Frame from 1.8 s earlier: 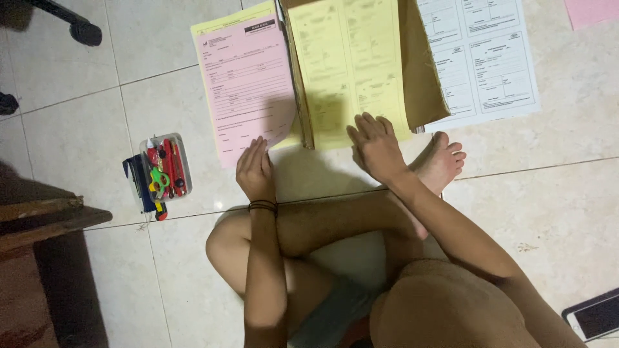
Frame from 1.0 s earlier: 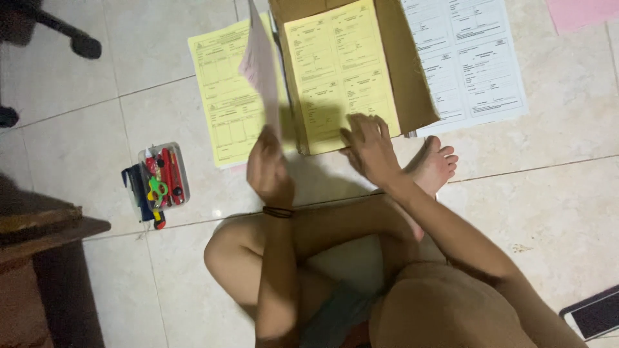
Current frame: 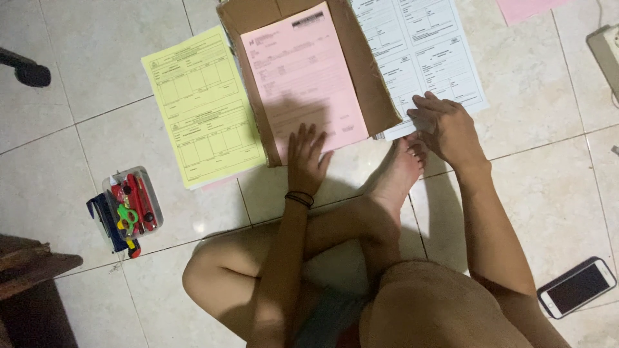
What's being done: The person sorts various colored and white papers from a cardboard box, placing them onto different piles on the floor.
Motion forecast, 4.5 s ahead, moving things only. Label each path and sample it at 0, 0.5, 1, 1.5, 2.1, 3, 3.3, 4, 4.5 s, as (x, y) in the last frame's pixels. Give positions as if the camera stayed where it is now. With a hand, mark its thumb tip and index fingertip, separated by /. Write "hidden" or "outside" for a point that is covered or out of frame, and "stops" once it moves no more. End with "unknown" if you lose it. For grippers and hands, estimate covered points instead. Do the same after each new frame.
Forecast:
yellow two-part invoice form: (204, 106) (204, 106) (204, 106) (205, 108) (212, 107) (215, 127) (216, 126) (206, 122) (203, 118)
white four-panel form: (418, 50) (418, 50) (418, 54) (419, 56) (433, 46) (418, 52) (417, 51) (414, 58) (414, 57)
left hand: (335, 152)/(326, 133) (268, 175)/(259, 161) (234, 176)/(227, 165) (247, 173)/(239, 163) (242, 167)/(241, 165) (243, 174)/(244, 172) (240, 169)/(242, 165) (230, 171)/(233, 170) (231, 171)/(234, 168)
right hand: (419, 137)/(410, 115) (417, 134)/(417, 121) (423, 133)/(417, 125) (423, 126)/(424, 125) (441, 119)/(440, 122) (458, 94)/(446, 104) (434, 100)/(433, 100) (446, 127)/(423, 112) (434, 106)/(435, 101)

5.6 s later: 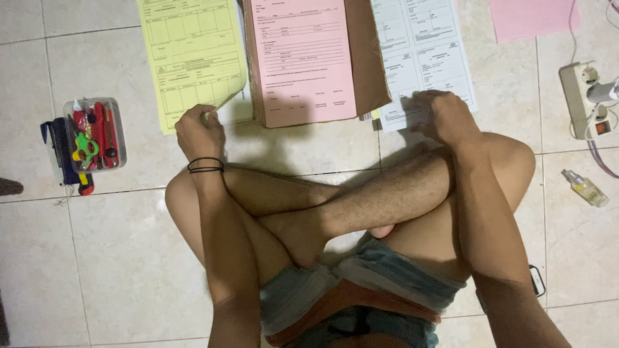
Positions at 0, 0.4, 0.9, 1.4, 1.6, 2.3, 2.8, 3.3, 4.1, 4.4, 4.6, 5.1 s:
yellow two-part invoice form: (194, 56) (189, 50) (191, 44) (272, 46) (314, 55) (309, 56) (304, 54) (304, 54) hidden hidden hidden hidden
white four-panel form: (420, 53) (422, 54) (422, 53) (422, 47) (420, 51) (419, 51) (417, 48) (327, 39) (305, 53) stops
white CV. Arafah Mina sheet: (242, 97) (242, 97) (242, 97) (242, 97) (242, 97) (242, 97) (242, 97) (242, 97) (190, 49) (195, 59) (196, 64) (202, 60)
left hand: (213, 116)/(215, 114) (193, 99)/(188, 93) (185, 96)/(183, 94) (283, 98)/(291, 85) (324, 112)/(333, 100) (323, 125)/(325, 107) (299, 97)/(298, 93) (225, 127)/(214, 97) (209, 103)/(210, 100) (214, 114)/(216, 112) (217, 119)/(209, 117) (211, 117)/(204, 115)
right hand: (414, 126)/(421, 115) (416, 126)/(415, 105) (407, 131)/(408, 111) (414, 112)/(412, 106) (415, 114)/(412, 99) (415, 107)/(424, 104) (429, 97)/(429, 92) (346, 92)/(324, 72) (314, 126)/(303, 106) (309, 126)/(304, 109) (310, 122)/(303, 105) (399, 131)/(399, 104)

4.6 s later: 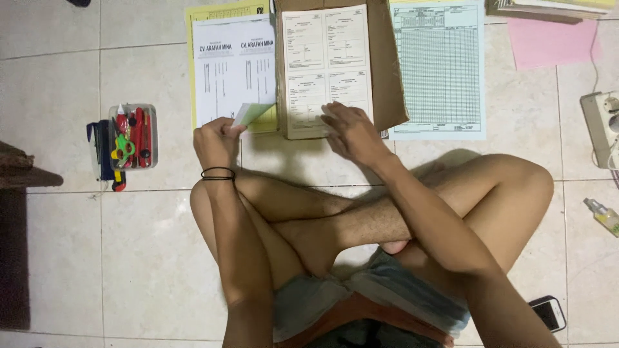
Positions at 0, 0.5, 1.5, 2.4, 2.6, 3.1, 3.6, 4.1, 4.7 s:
white CV. Arafah Mina sheet: (235, 75) (239, 73) (223, 72) (329, 87) (329, 89) (329, 71) (328, 71) (328, 71) hidden
light blue grid sheet: (438, 72) (438, 72) (440, 69) (441, 71) (442, 65) (444, 62) (443, 39) (340, 79) (326, 81)
white grid sheet: hidden (243, 82) (243, 82) (243, 82) (243, 82) (243, 82) (243, 82) (243, 82) (232, 70)
left hand: (244, 128)/(237, 125) (239, 126)/(232, 124) (219, 116)/(211, 112) (353, 144)/(357, 122) (344, 149)/(351, 120) (339, 135)/(336, 119) (336, 134)/(333, 114) (261, 150)/(243, 121) (239, 128)/(238, 127)
right hand: (330, 135)/(325, 119) (415, 147)/(417, 121) (431, 115)/(435, 102) (408, 133)/(415, 107) (408, 129)/(415, 102) (410, 120)/(419, 105) (457, 96)/(451, 93) (341, 124)/(327, 114) (333, 149)/(320, 130)

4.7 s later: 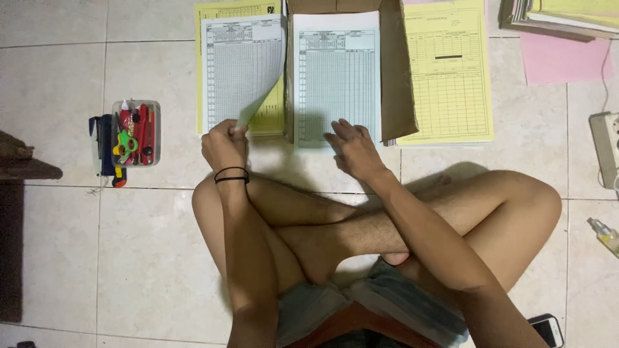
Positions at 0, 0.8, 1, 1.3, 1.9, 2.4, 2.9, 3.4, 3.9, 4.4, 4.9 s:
light blue grid sheet: (338, 89) (361, 100) (361, 100) (361, 100) hidden hidden hidden hidden hidden hidden hidden
white grid sheet: (242, 72) (236, 73) (238, 68) (306, 80) (338, 88) (336, 26) (336, 26) (336, 26) hidden hidden hidden
yellow table form with black bar: (448, 72) (448, 72) (448, 72) (451, 78) (451, 64) (380, 75) (338, 97) (336, 93) (339, 80) stops
yellow landscape table form: (271, 106) (271, 106) (271, 106) (271, 106) (271, 106) (271, 106) (271, 106) (237, 87) (243, 94) (250, 75) (266, 63)
left hand: (243, 129)/(242, 128) (243, 122)/(236, 136) (257, 114)/(256, 115) (323, 126)/(326, 115) (353, 149)/(358, 137) (341, 138)/(337, 127) (259, 139)/(242, 98) (247, 122)/(253, 111) (250, 126)/(242, 127) (240, 119)/(234, 116) (245, 116)/(246, 108)
right hand: (338, 156)/(326, 136) (442, 128)/(448, 107) (406, 154)/(415, 125) (408, 151)/(411, 129) (460, 112)/(460, 105) (346, 129)/(341, 111) (324, 171)/(313, 135) (329, 162)/(318, 132) (341, 156)/(344, 123) (427, 139)/(430, 112) (408, 143)/(418, 111)

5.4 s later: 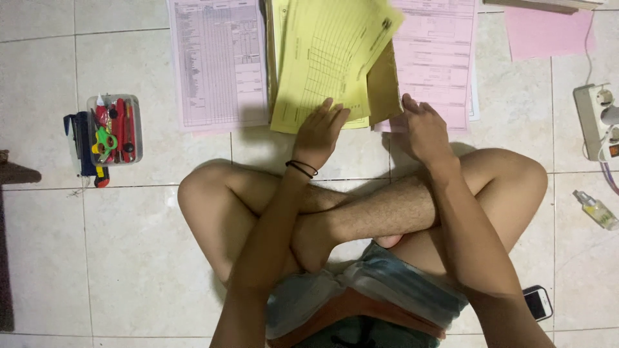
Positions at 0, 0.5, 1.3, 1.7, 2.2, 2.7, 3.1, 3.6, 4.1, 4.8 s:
yellow landscape table form: (329, 60) (319, 66) (313, 6) hidden hidden hidden hidden hidden hidden hidden
pink multi-section receipt form: (433, 60) (451, 51) (326, 69) (317, 62) (319, 62) stops
left hand: (340, 121)/(347, 111) (322, 135)/(327, 115) (281, 133)/(283, 128) (243, 135)/(220, 99) (225, 110)/(228, 102) (235, 105)/(224, 106) (232, 108)/(229, 105) (232, 108)/(222, 107) (231, 105)/(228, 103) (222, 107)/(225, 104)
right hand: (398, 136)/(402, 110) (482, 94)/(479, 99) (334, 124)/(321, 107) (318, 135)/(305, 109) (320, 133)/(311, 106) (335, 117)/(326, 95) (421, 92)/(421, 70) (409, 132)/(407, 102) (418, 127)/(414, 107) (423, 111)/(419, 113)

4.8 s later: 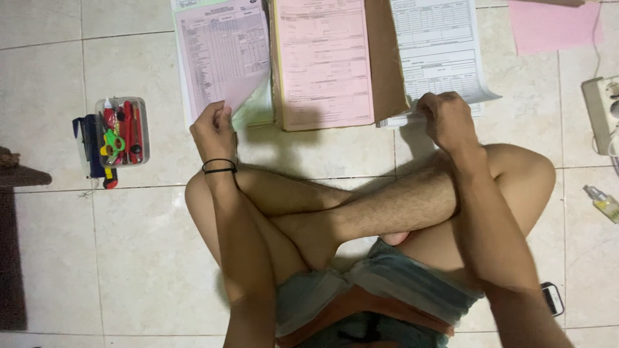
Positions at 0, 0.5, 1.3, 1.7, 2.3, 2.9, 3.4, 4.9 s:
pale pink checklist table form: (224, 62) (217, 52) (335, 60) (327, 65) (289, 55) hidden hidden hidden
white two-table form: (437, 50) (436, 62) (438, 56) (442, 33) (346, 58) (322, 61) stops
light green two-part form: (257, 104) (257, 104) (257, 104) (257, 104) (257, 104) (257, 104) (257, 104) (215, 61)
left hand: (226, 108)/(229, 105) (207, 97)/(208, 94) (357, 124)/(361, 118) (339, 135)/(340, 108) (300, 121)/(297, 118) (286, 112)/(273, 88) (299, 105)/(259, 83) (232, 115)/(225, 112)
right hand: (426, 108)/(422, 110) (425, 128)/(421, 121) (430, 113)/(438, 99) (461, 95)/(455, 65) (327, 122)/(315, 105) (324, 132)/(315, 101) (386, 101)/(406, 75) (415, 131)/(411, 111)

